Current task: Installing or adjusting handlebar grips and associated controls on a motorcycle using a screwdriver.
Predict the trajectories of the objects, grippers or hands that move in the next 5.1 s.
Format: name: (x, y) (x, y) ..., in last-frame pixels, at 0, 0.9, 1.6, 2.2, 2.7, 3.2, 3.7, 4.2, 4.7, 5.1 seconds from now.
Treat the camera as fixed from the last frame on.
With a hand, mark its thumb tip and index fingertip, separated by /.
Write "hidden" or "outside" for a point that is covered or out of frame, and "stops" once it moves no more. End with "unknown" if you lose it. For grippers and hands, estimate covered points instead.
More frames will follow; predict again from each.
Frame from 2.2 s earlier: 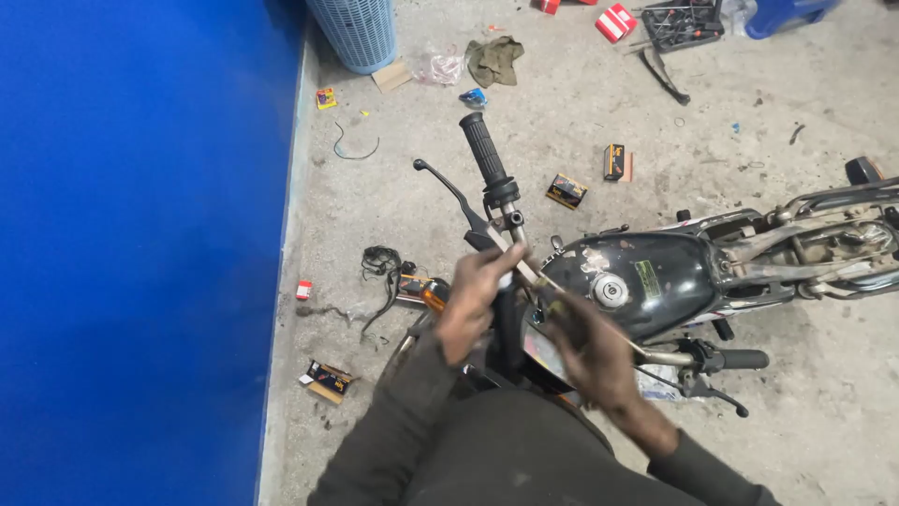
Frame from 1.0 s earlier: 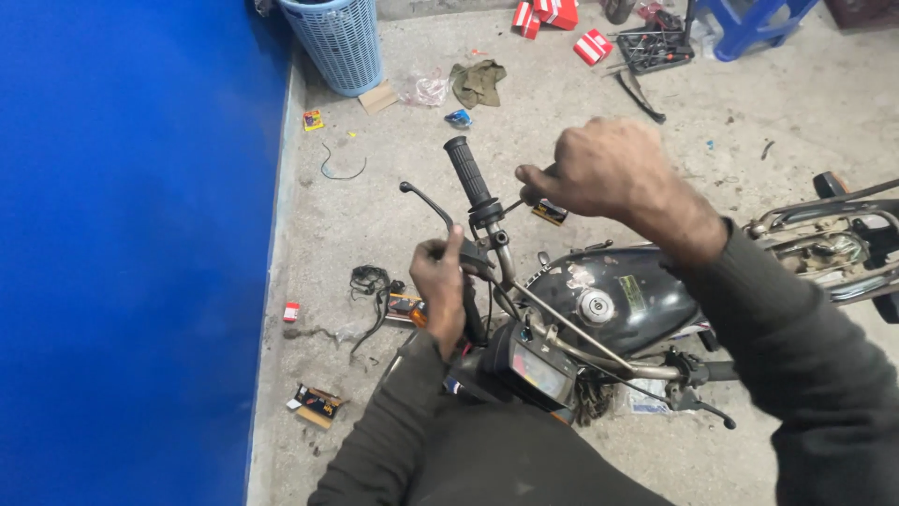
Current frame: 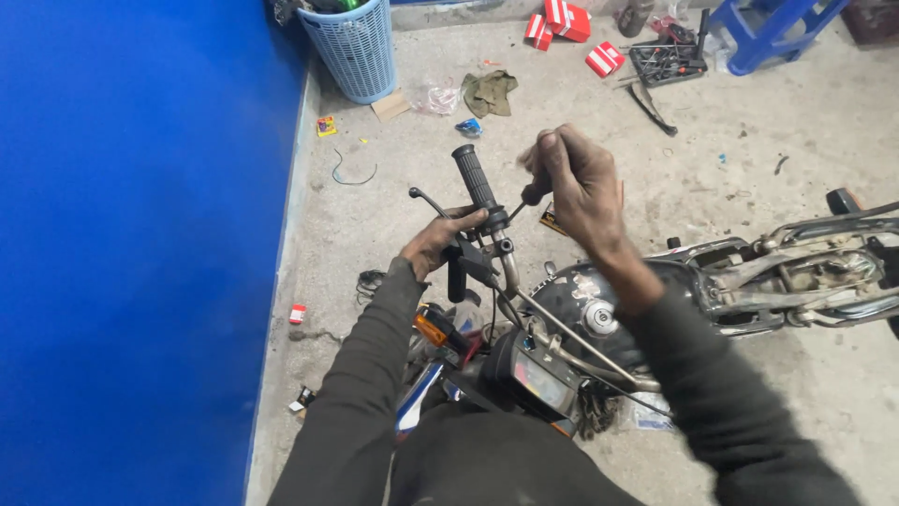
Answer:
right hand: (543, 131)/(524, 168) (562, 118)/(526, 160) (559, 140)/(529, 175) (575, 149)/(564, 194) (538, 132)/(515, 158) (533, 121)/(513, 162) (515, 192)/(532, 188) (531, 218)/(520, 189) (543, 216)/(523, 184) (542, 218)/(519, 173)

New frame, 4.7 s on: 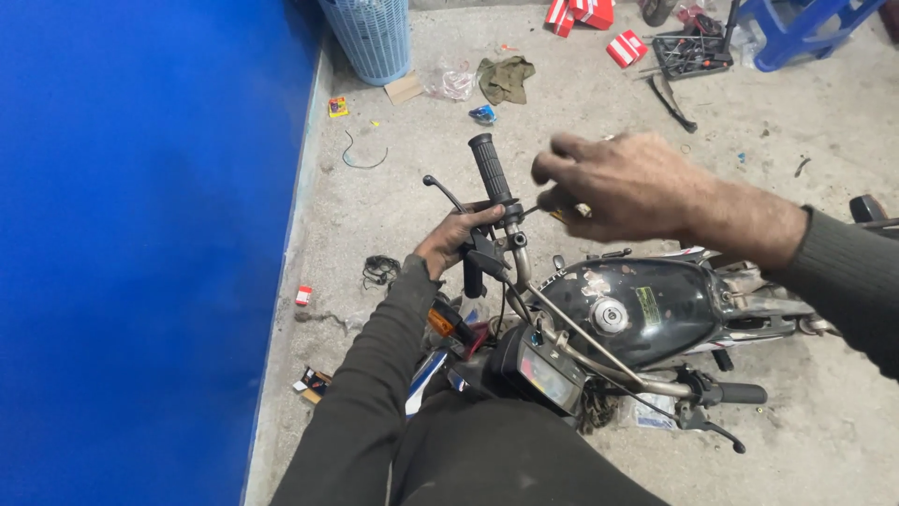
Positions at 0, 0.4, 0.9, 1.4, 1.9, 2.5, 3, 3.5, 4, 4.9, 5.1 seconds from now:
screwdriver with black and yellow handle: (552, 201) (548, 200) (416, 244) (552, 167) (601, 172) (572, 179) (555, 191) stops
right hand: (567, 213)/(548, 178) (567, 215)/(545, 166) (451, 254)/(438, 236) (527, 184)/(535, 144) (585, 177)/(640, 120) (546, 194)/(581, 151) (550, 196)/(571, 183) (548, 207)/(548, 161) (564, 209)/(547, 176) (560, 190)/(557, 162) (550, 204)/(543, 164)

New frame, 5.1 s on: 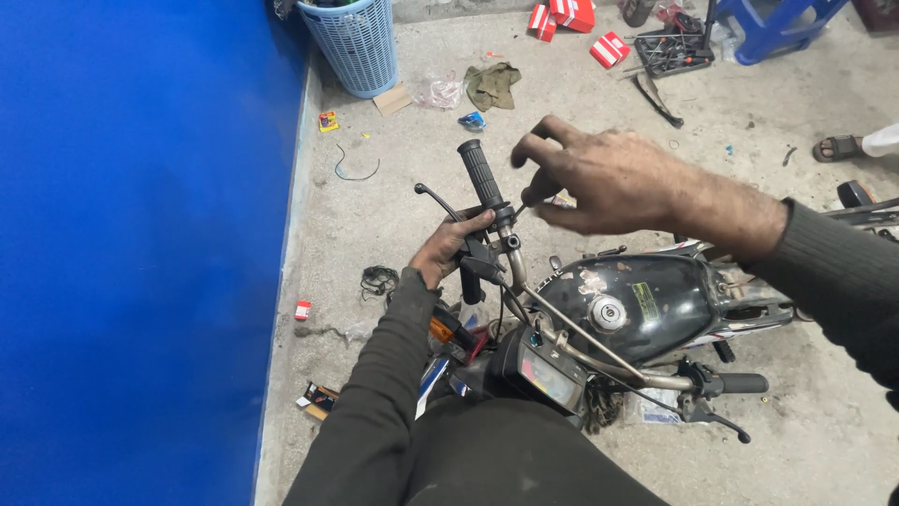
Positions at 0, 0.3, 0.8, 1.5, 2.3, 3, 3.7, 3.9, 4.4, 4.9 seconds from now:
screwdriver with black and yellow handle: (538, 190) (544, 185) (539, 181) (521, 200) (522, 199) (523, 203) (524, 205) (522, 198) (522, 206) (518, 196)
right hand: (537, 207)/(528, 168) (555, 195)/(539, 162) (530, 195)/(526, 165) (515, 203)/(532, 193) (527, 225)/(503, 172) (515, 211)/(518, 175) (513, 199)/(553, 191) (537, 223)/(502, 166) (516, 196)/(537, 177) (521, 218)/(505, 171)

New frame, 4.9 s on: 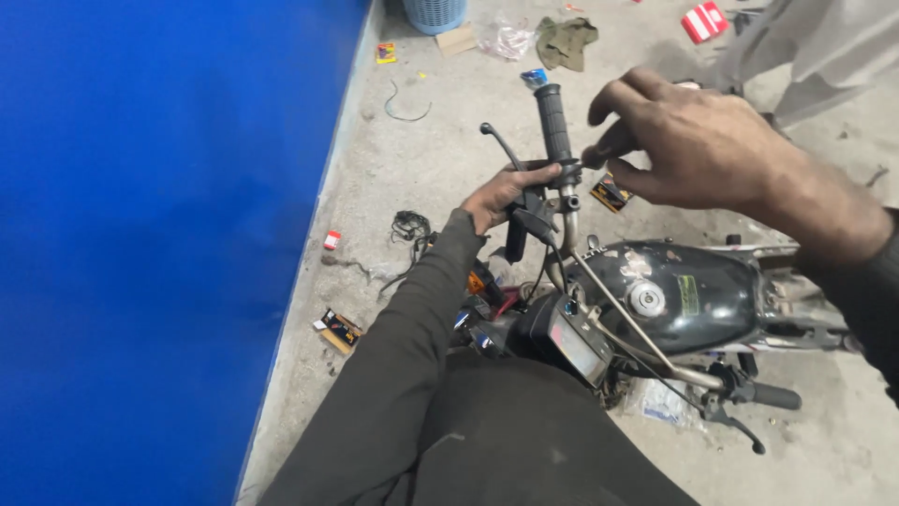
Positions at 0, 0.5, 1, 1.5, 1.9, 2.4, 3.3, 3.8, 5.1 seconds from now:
screwdriver with black and yellow handle: (608, 146) (610, 150) (611, 194) (601, 178) (592, 176) (687, 245) (699, 292) (693, 231) (590, 133)
black grip with white collar: (517, 233) (516, 233) (516, 233) (520, 230) (523, 226) (522, 237) (523, 247) (527, 237) (505, 216)
black throttle housing: (566, 171) (566, 171) (567, 172) (564, 172) (560, 172) (542, 178) stops
left hand: (560, 169)/(568, 177) (558, 168)/(571, 175) (561, 169)/(571, 176) (556, 149)/(562, 176) (511, 124)/(556, 171) (524, 153)/(552, 176) (539, 178)/(547, 190) (556, 177)/(557, 173) (553, 180)/(550, 179)
right hand: (606, 170)/(600, 116) (606, 146)/(618, 121) (643, 201)/(624, 186) (551, 188)/(587, 176) (552, 177)/(590, 167) (651, 256)/(675, 228) (679, 317)/(686, 283) (651, 228)/(655, 224) (541, 132)/(573, 108)

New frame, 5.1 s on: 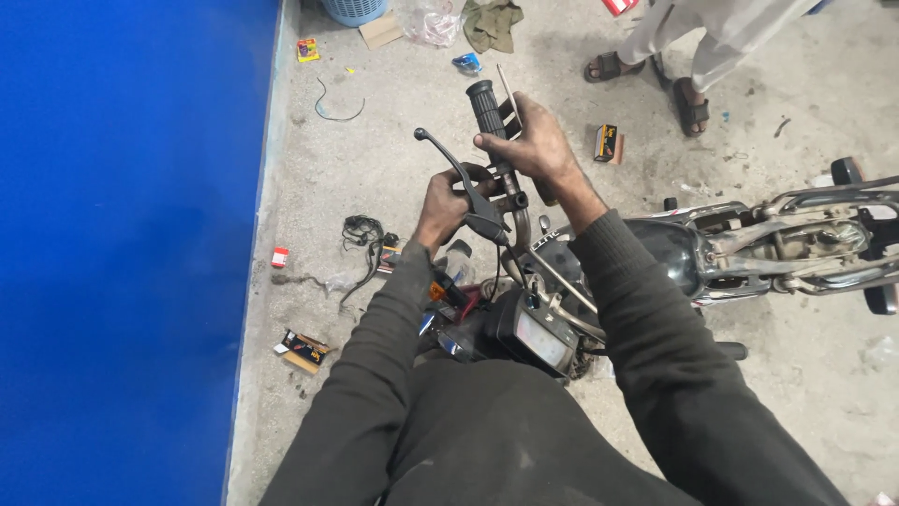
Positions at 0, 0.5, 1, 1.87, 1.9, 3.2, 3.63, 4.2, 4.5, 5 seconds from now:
screwdriver with black and yellow handle: (524, 131) (526, 133) (572, 128) (527, 247) (526, 246) (507, 247) (511, 242) (516, 243) (519, 242) (534, 246)
black grip with white collar: (451, 225) (453, 224) (446, 221) (469, 196) (469, 196) (461, 200) stops
left hand: (494, 183)/(491, 180) (491, 178)/(491, 172) (476, 165)/(478, 168) (498, 136)/(508, 121) (498, 135)/(508, 120) (509, 137)/(509, 128) (506, 133)/(506, 132) (505, 131)/(507, 140) stops
right hand: (475, 136)/(504, 106) (476, 137)/(500, 110) (551, 94)/(547, 104) (525, 272)/(524, 235) (524, 271)/(522, 235) (510, 236)/(510, 215) (512, 236)/(510, 214) (514, 240)/(515, 218) (511, 239)/(517, 216) (535, 249)/(533, 235)

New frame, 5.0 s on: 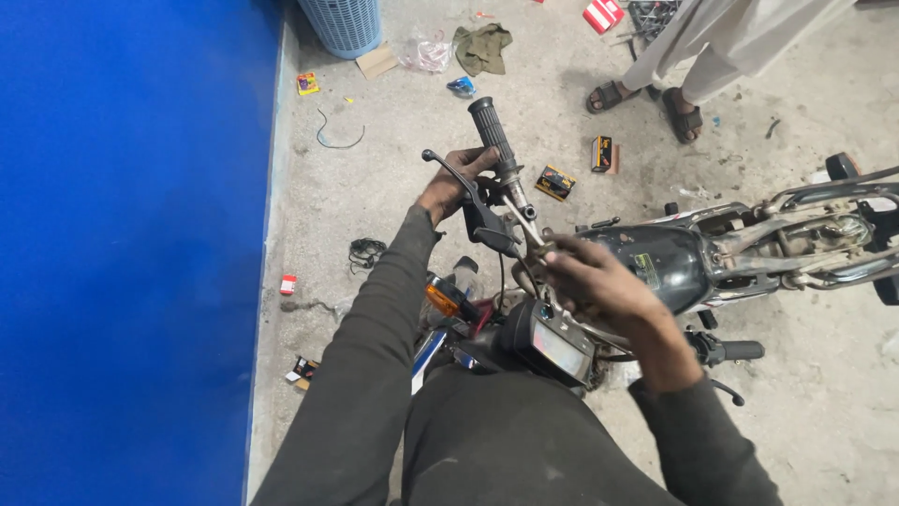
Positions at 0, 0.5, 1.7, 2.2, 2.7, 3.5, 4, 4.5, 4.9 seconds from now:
screwdriver with black and yellow handle: (545, 253) (523, 143) (559, 195) (497, 67) (531, 177) (555, 130) (546, 59) (502, 25) (481, 64)
black grip with white collar: (473, 219) (467, 231) (447, 260) (462, 257) (465, 232) (523, 123) (520, 84) (487, 69) (472, 90)
worn ribbed black grip: (494, 136) (494, 136) (498, 141) (465, 58) hidden hidden hidden hidden hidden
black throttle housing: (492, 188) (489, 187) (471, 197) (482, 191) (470, 174) (472, 175) (482, 174) stops
left hand: (507, 148)/(510, 155) (499, 193)/(502, 174) (463, 201)/(458, 190) (465, 199)/(466, 185) (461, 169)/(457, 166) (464, 172)/(459, 166) (472, 171)/(468, 165) (477, 172)/(471, 166) (486, 174)/(480, 167)
right hand: (547, 255)/(542, 243) (487, 153)/(507, 137) (525, 186)/(540, 183) (463, 77)/(476, 61) (503, 169)/(505, 166) (522, 153)/(527, 117) (538, 93)/(520, 70) (461, 45)/(480, 9) (460, 91)/(448, 38)

